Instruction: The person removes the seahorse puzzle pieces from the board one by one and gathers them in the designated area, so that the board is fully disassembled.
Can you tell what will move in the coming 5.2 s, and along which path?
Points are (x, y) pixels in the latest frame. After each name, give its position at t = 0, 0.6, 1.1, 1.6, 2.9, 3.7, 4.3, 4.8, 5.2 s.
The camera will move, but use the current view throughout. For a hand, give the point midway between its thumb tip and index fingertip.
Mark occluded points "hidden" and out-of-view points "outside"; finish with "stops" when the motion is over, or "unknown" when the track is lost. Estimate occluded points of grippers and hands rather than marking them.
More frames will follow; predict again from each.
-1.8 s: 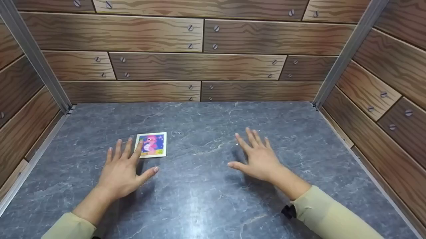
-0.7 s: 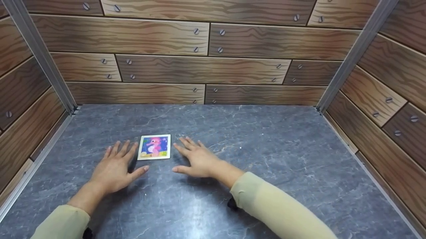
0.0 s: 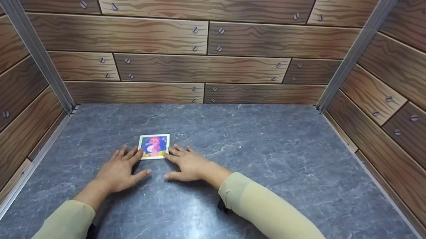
square seahorse puzzle board: (154, 147) (155, 147) (161, 150) (172, 155) (194, 163) (206, 168) (211, 172) stops
blue and green puzzle piece: (146, 140) (147, 141) (152, 143) (163, 148) (184, 156) (196, 160) (200, 163) stops
pink seahorse head puzzle piece: (154, 140) (155, 141) (161, 143) (172, 148) (194, 157) (205, 161) (210, 164) stops
left hand: (155, 162) (156, 164) (162, 169) (173, 175) (194, 186) (205, 191) (209, 193) (207, 190) (205, 171)

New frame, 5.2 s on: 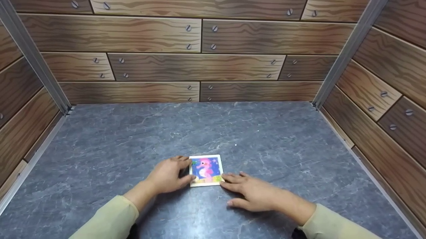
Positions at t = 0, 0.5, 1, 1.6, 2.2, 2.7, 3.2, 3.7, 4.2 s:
left hand: (201, 170) (201, 167) (201, 166) (201, 167) (199, 177) stops
right hand: (229, 193) (229, 193) (222, 172) (205, 161) stops

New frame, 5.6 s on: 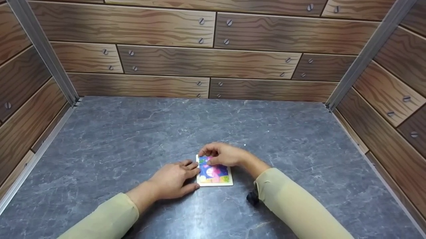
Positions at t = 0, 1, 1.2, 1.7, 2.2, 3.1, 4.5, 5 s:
blue and green puzzle piece: (203, 161) (203, 161) (203, 161) (203, 161) (203, 160) (203, 160) (203, 153) (213, 145)
right hand: (210, 162) (211, 161) (211, 160) (212, 160) (212, 160) (210, 163) (212, 155) (221, 148)

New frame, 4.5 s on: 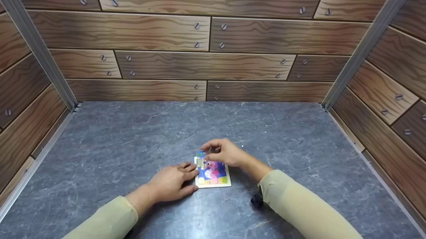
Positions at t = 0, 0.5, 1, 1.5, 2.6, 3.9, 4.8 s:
blue and green puzzle piece: (201, 155) (211, 146) (223, 145) (230, 144) stops
right hand: (210, 157) (219, 150) (232, 147) (239, 146) stops

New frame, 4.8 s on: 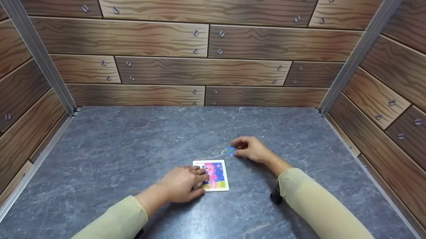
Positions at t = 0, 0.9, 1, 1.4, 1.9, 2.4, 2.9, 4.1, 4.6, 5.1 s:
right hand: (238, 152) (227, 151) (224, 153) (215, 162) (213, 169) stops

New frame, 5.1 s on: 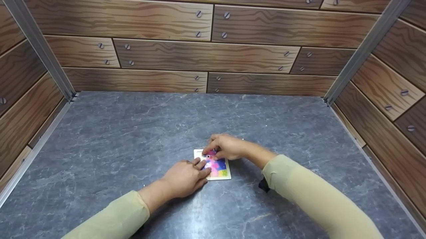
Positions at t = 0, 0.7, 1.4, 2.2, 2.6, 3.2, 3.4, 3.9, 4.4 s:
pink seahorse head puzzle piece: (211, 155) (211, 155) (211, 156) (210, 155) (210, 155) (210, 152) (212, 151) (221, 148) (230, 144)
right hand: (215, 159) (217, 155) (220, 159) (219, 158) (218, 157) (219, 153) (221, 152) (230, 148) (240, 146)

